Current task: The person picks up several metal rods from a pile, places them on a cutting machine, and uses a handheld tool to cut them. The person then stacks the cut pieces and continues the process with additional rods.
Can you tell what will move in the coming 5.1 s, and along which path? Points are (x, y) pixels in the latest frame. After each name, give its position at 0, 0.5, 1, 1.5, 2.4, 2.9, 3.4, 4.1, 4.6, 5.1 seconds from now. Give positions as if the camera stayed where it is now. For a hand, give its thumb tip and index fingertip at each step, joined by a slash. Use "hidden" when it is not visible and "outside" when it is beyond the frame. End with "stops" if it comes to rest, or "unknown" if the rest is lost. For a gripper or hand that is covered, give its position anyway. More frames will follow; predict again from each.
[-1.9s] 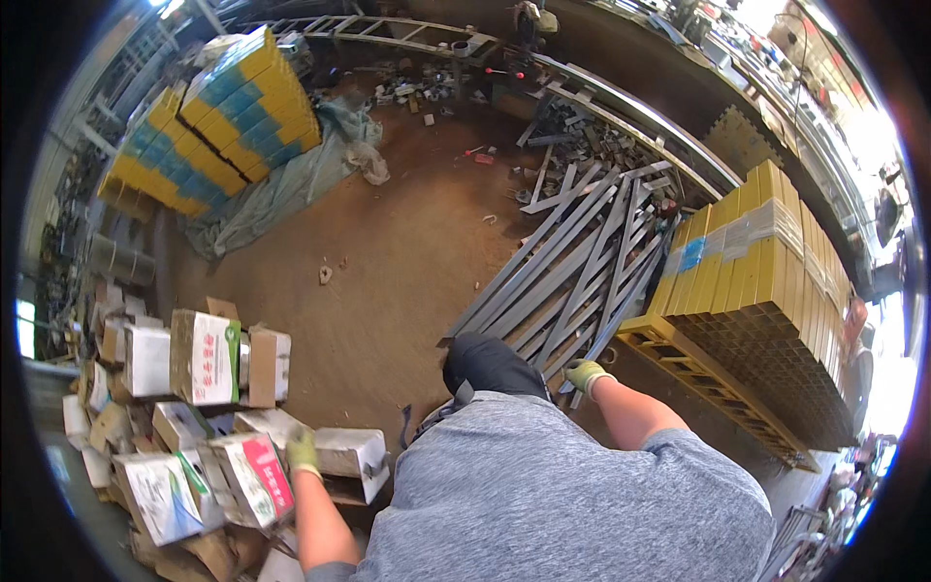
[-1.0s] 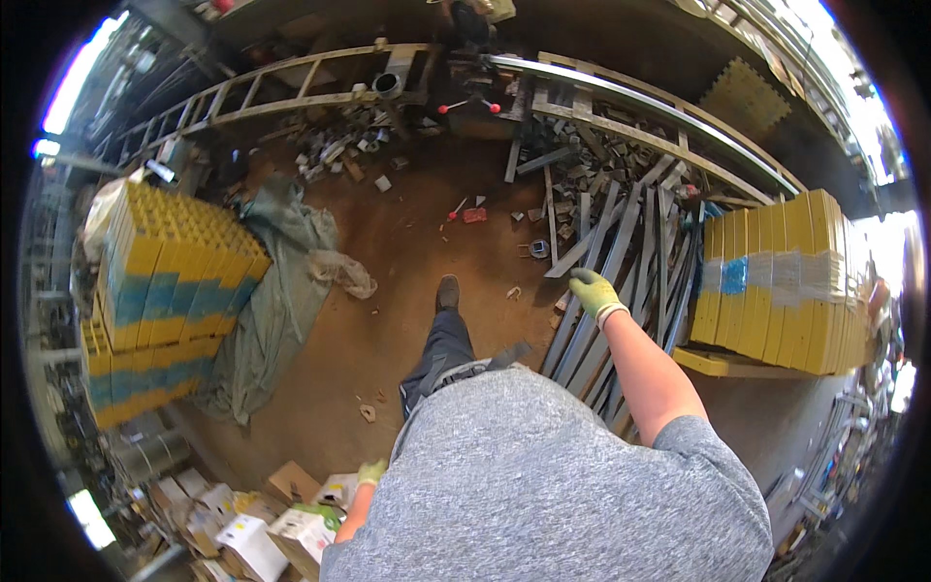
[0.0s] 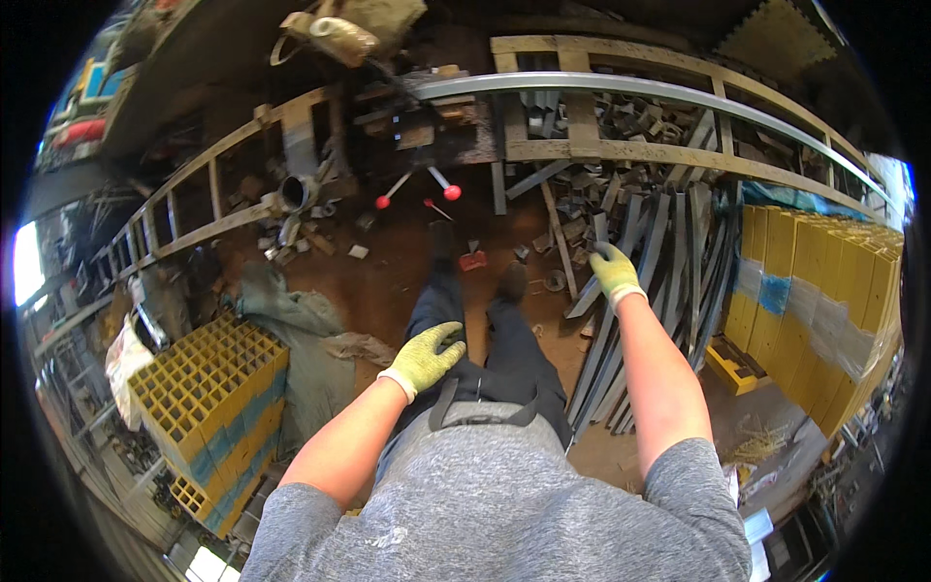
short square steel tube: (498, 180) (498, 180) (507, 167) (499, 247) (508, 215) (402, 193) (423, 141) (559, 9) outside outside
short square steel tube: (538, 179) (538, 179) (547, 217) (556, 260) (525, 243) (453, 215) (451, 186) (582, 18) outside outside
left hand: (462, 348)/(456, 326) (481, 201)/(468, 199) (510, 178)/(503, 171) (503, 245)/(498, 241) (433, 242)/(483, 185) (323, 182)/(407, 167) (343, 177)/(422, 102) unknown
right hand: (595, 254)/(598, 244) (552, 186)/(563, 170) (560, 159)/(563, 146) (583, 253)/(587, 255) (553, 191)/(562, 177) (462, 123)/(482, 100) (403, 105)/(421, 41) (570, 3)/(596, 15) outside unknown

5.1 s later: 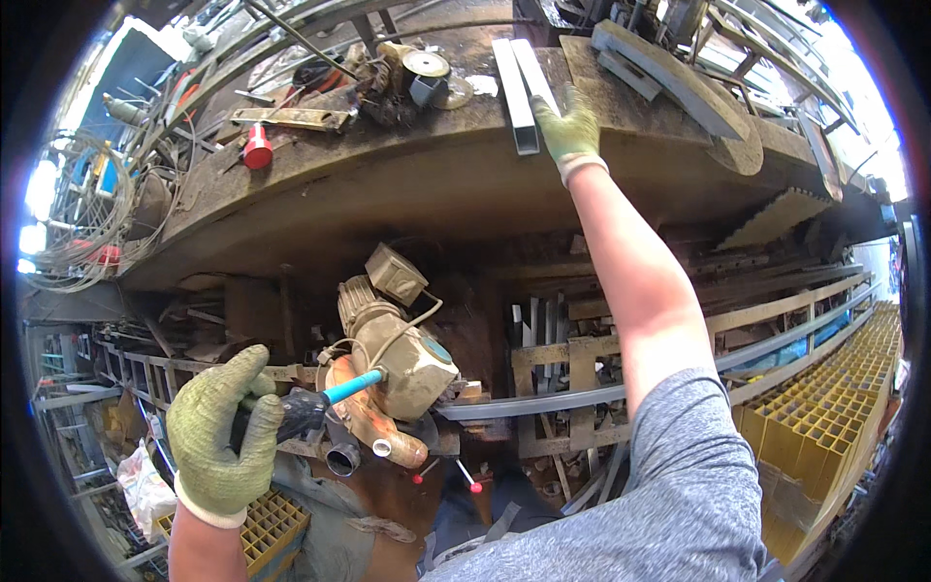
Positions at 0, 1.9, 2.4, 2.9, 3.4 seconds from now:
pair of short steel tubes: hidden (528, 338) (531, 335) (550, 286) (680, 223)
right hand: (533, 106)/(568, 94) (516, 302)/(517, 299) (524, 316)/(527, 316) (550, 284)/(551, 279) (753, 236)/(753, 235)

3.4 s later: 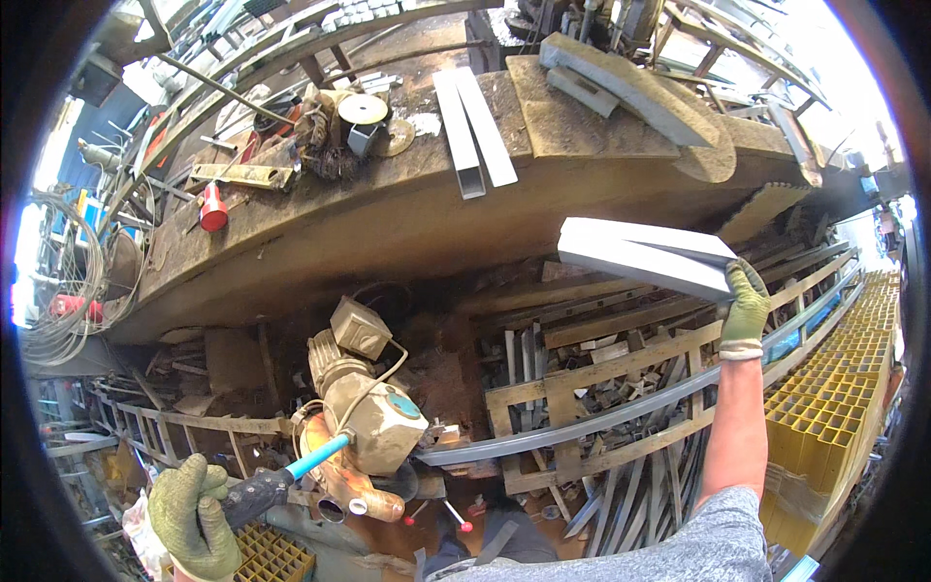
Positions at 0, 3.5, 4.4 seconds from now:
pair of short steel tubes: (647, 258) (523, 124) (523, 124)
pair of short steel tubes: hidden (523, 327) (420, 124)
right hand: (730, 263)/(730, 261) (542, 316)/(548, 308) (456, 173)/(448, 178)

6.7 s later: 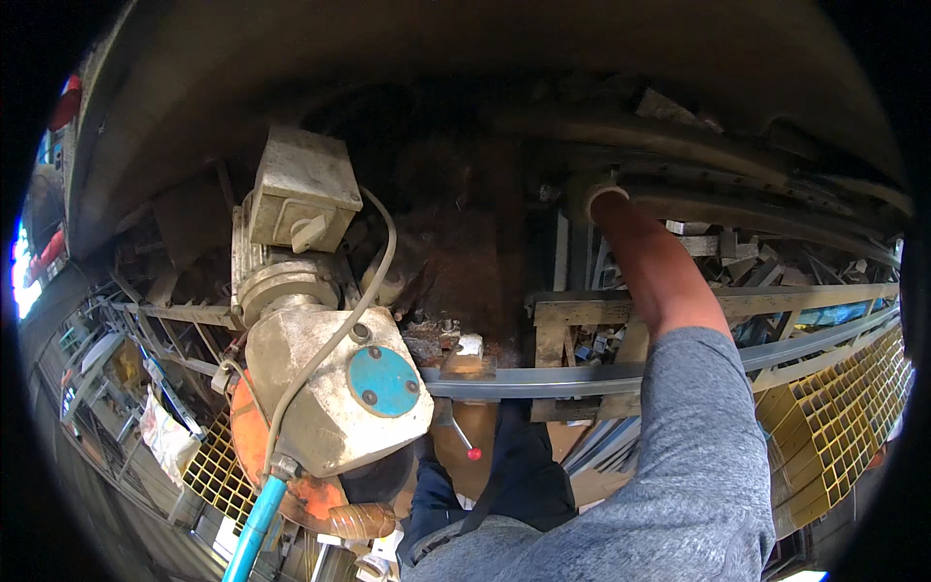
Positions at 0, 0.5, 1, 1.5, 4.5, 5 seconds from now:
pair of short steel tubes: (596, 247) (658, 211) hidden hidden hidden hidden
pair of short steel tubes: hidden hidden hidden hidden (578, 213) (635, 186)
right hand: (584, 204)/(580, 191) (677, 237)/(664, 217) unknown

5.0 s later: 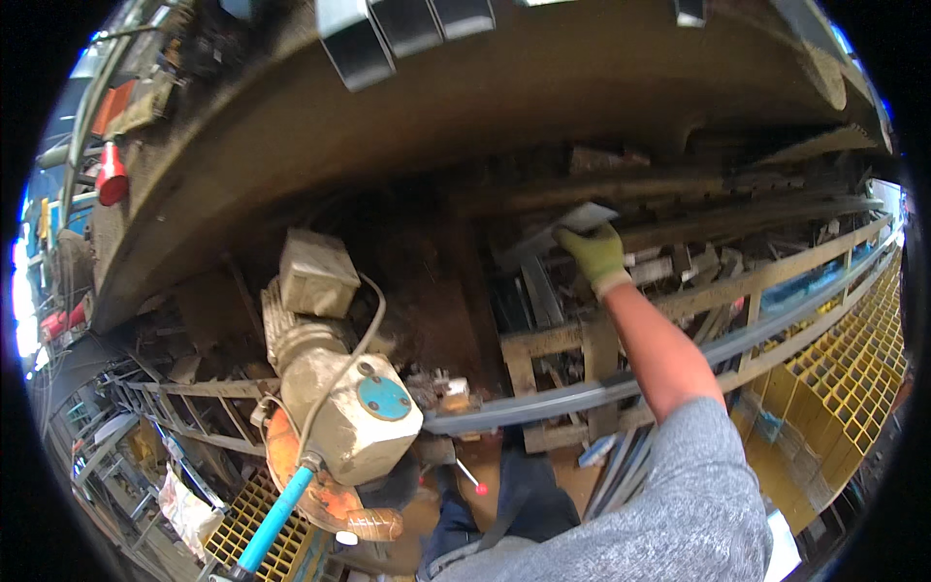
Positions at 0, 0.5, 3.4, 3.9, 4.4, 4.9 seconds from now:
pair of short steel tubes: (553, 236) (839, 74) hidden hidden outside outside
pair of short steel tubes: hidden hidden (530, 314) (556, 300) (594, 262) (890, 388)

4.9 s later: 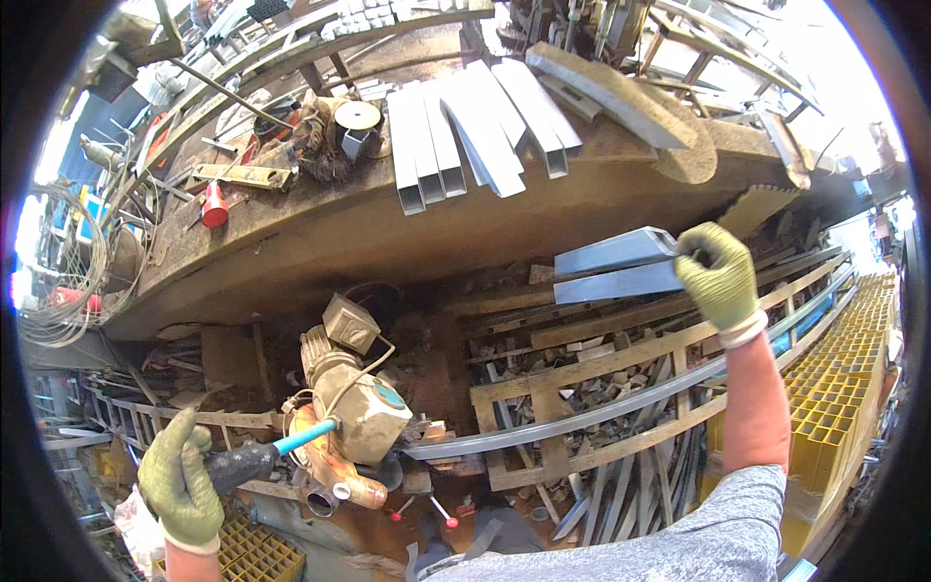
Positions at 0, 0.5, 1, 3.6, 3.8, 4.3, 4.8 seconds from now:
pair of short steel tubes: (618, 266) (693, 122) (524, 103) (522, 91) stops
pair of short steel tubes: hidden hidden hidden (509, 303) (534, 290) (463, 133) (438, 126)
right hand: (683, 259)/(681, 252) (790, 112)/(788, 98) (571, 132)/(580, 135) (532, 310)/(527, 300) (578, 286)/(574, 272) (587, 155)/(594, 151) (486, 160)/(495, 154)

